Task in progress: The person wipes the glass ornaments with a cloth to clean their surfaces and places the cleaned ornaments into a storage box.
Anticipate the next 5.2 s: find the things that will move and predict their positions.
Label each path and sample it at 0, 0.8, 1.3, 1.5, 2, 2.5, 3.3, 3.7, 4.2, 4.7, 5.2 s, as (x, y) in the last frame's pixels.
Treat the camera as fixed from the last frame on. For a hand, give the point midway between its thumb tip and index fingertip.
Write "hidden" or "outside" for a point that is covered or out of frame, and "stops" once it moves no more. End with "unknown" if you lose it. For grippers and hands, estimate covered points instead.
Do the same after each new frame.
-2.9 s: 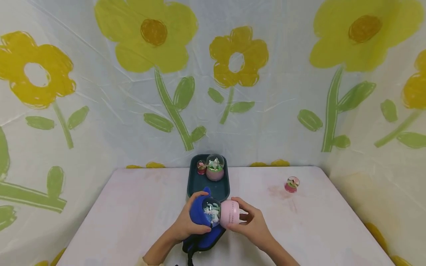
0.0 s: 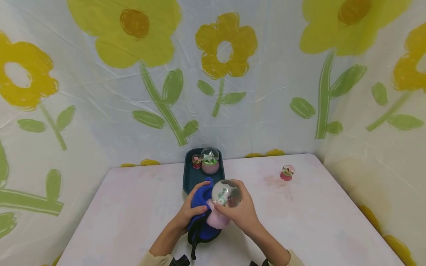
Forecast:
blue cleaning cloth: (201, 213) (192, 210) (189, 210) (187, 215) (194, 213) (193, 216) (195, 214) (197, 220) (195, 226) (193, 223) (196, 231)
large snow globe with pale pink base: (223, 202) (213, 205) (207, 202) (207, 206) (215, 202) (210, 207) (217, 207) (217, 215) (216, 217) stops
left hand: (215, 193) (208, 197) (202, 196) (200, 194) (210, 196) (207, 195) (213, 207) (212, 205) (211, 214) (214, 216) (212, 210)
right hand: (227, 193) (220, 206) (214, 205) (215, 210) (225, 202) (219, 214) (226, 200) (225, 218) (224, 216) (227, 208) (224, 224)

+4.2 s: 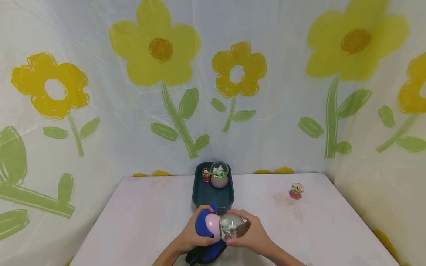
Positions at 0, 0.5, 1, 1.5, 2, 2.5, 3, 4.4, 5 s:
blue cleaning cloth: (204, 236) (203, 233) (205, 240) (207, 230) (202, 221) (203, 225) (204, 220) (193, 226) (190, 225)
large snow globe with pale pink base: (225, 228) (227, 229) (225, 229) (228, 220) (224, 212) (217, 210) (226, 210) (214, 179) (205, 176)
left hand: (221, 225) (223, 227) (221, 221) (223, 220) (220, 213) (214, 205) (220, 217) (207, 214) (203, 213)
right hand: (234, 227) (236, 219) (233, 235) (236, 213) (234, 209) (227, 212) (234, 203) (219, 172) (209, 169)

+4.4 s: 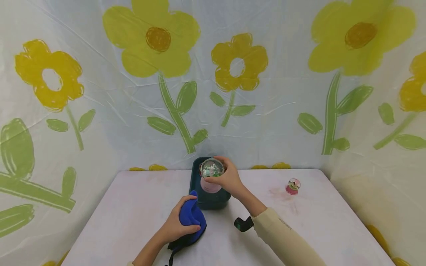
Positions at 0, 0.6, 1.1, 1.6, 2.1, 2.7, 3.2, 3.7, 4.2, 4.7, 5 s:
large snow globe with pale pink base: (212, 175) (203, 172) (203, 172) (202, 174) (203, 178) stops
left hand: (204, 210) (200, 208) (198, 207) (198, 208) (197, 209) (197, 209) (196, 210) (196, 208) (198, 210) stops
right hand: (217, 168) (207, 164) (208, 166) (206, 168) (208, 171) (208, 169) (207, 168) (207, 168) (208, 170) (217, 168) (236, 169)

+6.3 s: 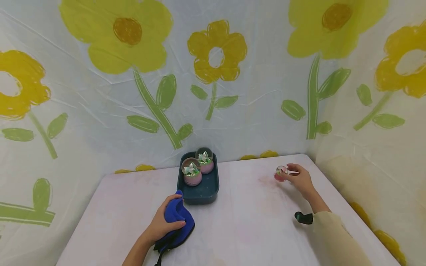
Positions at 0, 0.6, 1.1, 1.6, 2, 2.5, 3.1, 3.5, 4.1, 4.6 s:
blue cleaning cloth: (178, 221) (180, 223) (184, 220) (184, 220) (184, 222) (184, 224) (190, 226) (192, 219) stops
small snow globe with bright pink base: (281, 174) (281, 175) (282, 174) (285, 176) (272, 176) (256, 171) (228, 192) (211, 204) (198, 210) (198, 212)
left hand: (189, 207) (194, 209) (196, 207) (197, 206) (196, 207) (197, 209) (201, 208) (200, 200) (202, 200) (205, 204)
right hand: (291, 168) (289, 176) (289, 177) (290, 178) (277, 177) (262, 172) (235, 193) (220, 203) (209, 210) (208, 209)

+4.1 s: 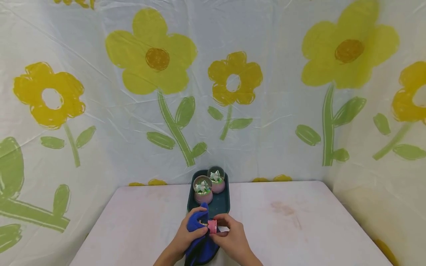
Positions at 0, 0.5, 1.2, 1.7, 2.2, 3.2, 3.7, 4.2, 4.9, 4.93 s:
blue cleaning cloth: (200, 236) (201, 236) (203, 237) (204, 236) (205, 238) (204, 239) (209, 237) (211, 240) (213, 243) (213, 243)
small snow globe with bright pink base: (208, 225) (208, 226) (211, 225) (212, 222) (213, 224) (211, 227) (216, 232) (218, 231) (221, 235) (221, 234)
left hand: (212, 217) (215, 222) (212, 212) (217, 219) (218, 220) (217, 223) (221, 227) (223, 232) (227, 235) (227, 235)
right hand: (219, 228) (218, 226) (221, 227) (222, 222) (221, 227) (219, 228) (223, 233) (227, 231) (229, 235) (229, 234)

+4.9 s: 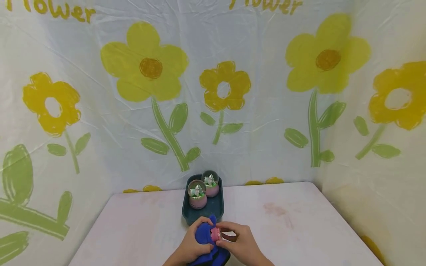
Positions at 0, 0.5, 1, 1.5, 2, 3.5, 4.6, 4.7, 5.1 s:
small snow globe with bright pink base: (214, 234) (213, 233) (210, 234) (209, 232) (210, 227) (210, 229) stops
left hand: (220, 235) (219, 234) (216, 233) (214, 232) (215, 227) (216, 230) stops
right hand: (222, 234) (221, 234) (218, 229) (215, 234) (217, 224) (219, 229) stops

